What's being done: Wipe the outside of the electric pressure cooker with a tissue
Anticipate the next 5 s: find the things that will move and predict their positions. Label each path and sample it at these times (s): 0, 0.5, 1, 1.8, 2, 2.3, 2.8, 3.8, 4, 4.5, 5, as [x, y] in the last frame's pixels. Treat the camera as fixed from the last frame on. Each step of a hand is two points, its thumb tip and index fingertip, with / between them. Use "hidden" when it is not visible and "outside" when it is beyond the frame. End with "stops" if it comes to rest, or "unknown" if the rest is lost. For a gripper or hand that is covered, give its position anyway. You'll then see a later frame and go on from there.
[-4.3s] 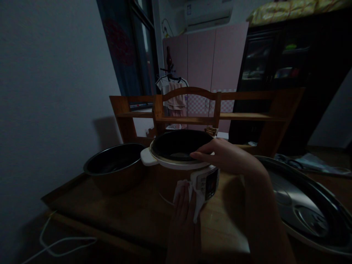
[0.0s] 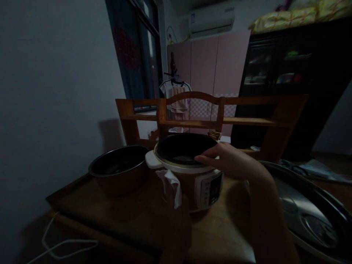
white tissue: [171, 184] [178, 167] [182, 172] [189, 181] [189, 183] [189, 184] [188, 188] [189, 196] stops
left hand: [181, 197]/[168, 182] [189, 185]/[185, 165] [193, 190]/[190, 170] [198, 199]/[198, 177] [196, 200]/[197, 179] [195, 201]/[196, 180] [194, 206]/[196, 184] [195, 215]/[197, 193] stops

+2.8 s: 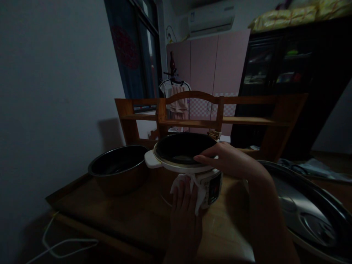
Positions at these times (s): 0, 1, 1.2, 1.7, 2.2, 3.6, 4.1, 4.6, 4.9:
white tissue: [188, 188] [188, 195] [188, 196] [188, 197] [189, 198] [189, 191] [189, 193] [189, 192] [190, 189]
left hand: [194, 206]/[195, 184] [194, 214]/[196, 193] [195, 214]/[195, 193] [194, 216]/[195, 195] [194, 216]/[195, 195] [195, 208]/[195, 186] [195, 213]/[195, 190] [196, 212]/[195, 189] [196, 209]/[195, 186]

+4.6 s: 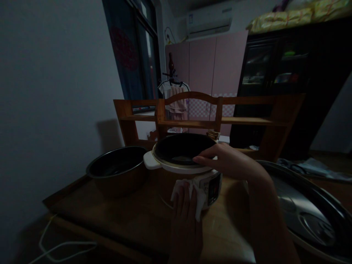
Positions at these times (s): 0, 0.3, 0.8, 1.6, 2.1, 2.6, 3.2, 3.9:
white tissue: [189, 193] [189, 190] [189, 187] [188, 192] [193, 213] [172, 192] [208, 171] [221, 173]
left hand: [196, 213]/[195, 190] [196, 210]/[195, 187] [196, 205]/[195, 183] [195, 213]/[195, 190] [195, 233]/[196, 209] [180, 226]/[182, 204] [217, 194]/[221, 169] [231, 196]/[233, 174]
right hand: [196, 160]/[207, 170] [195, 159]/[207, 169] [196, 160]/[208, 169] [196, 162]/[196, 165] [198, 164]/[194, 158] [199, 157]/[195, 155] [212, 151]/[205, 148] [214, 152]/[207, 150]

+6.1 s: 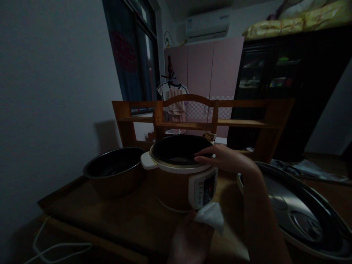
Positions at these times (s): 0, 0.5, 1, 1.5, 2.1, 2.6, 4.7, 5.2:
white tissue: hidden [188, 206] [190, 194] [197, 182] [199, 181] [204, 181] hidden hidden

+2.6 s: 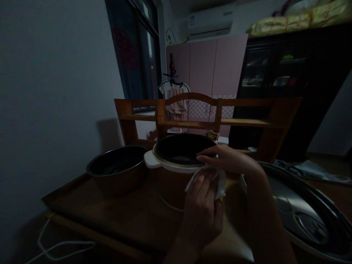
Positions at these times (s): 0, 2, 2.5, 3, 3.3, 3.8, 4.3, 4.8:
white tissue: [208, 180] hidden hidden [197, 227] [189, 227] [186, 222] [187, 189] [190, 206]

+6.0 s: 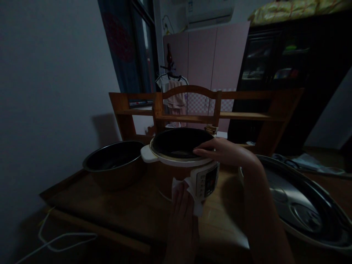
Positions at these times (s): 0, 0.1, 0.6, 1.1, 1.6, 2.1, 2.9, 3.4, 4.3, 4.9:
white tissue: [186, 194] [186, 196] [169, 179] [185, 185] [184, 193] [171, 186] [179, 187] [185, 181] [196, 170] [198, 172]
left hand: [189, 213]/[191, 193] [189, 216]/[192, 194] [176, 197]/[172, 177] [188, 203]/[191, 182] [188, 213]/[193, 191] [177, 206]/[174, 185] [185, 203]/[185, 182] [193, 198]/[192, 176] [206, 188]/[207, 165] [206, 190]/[205, 167]

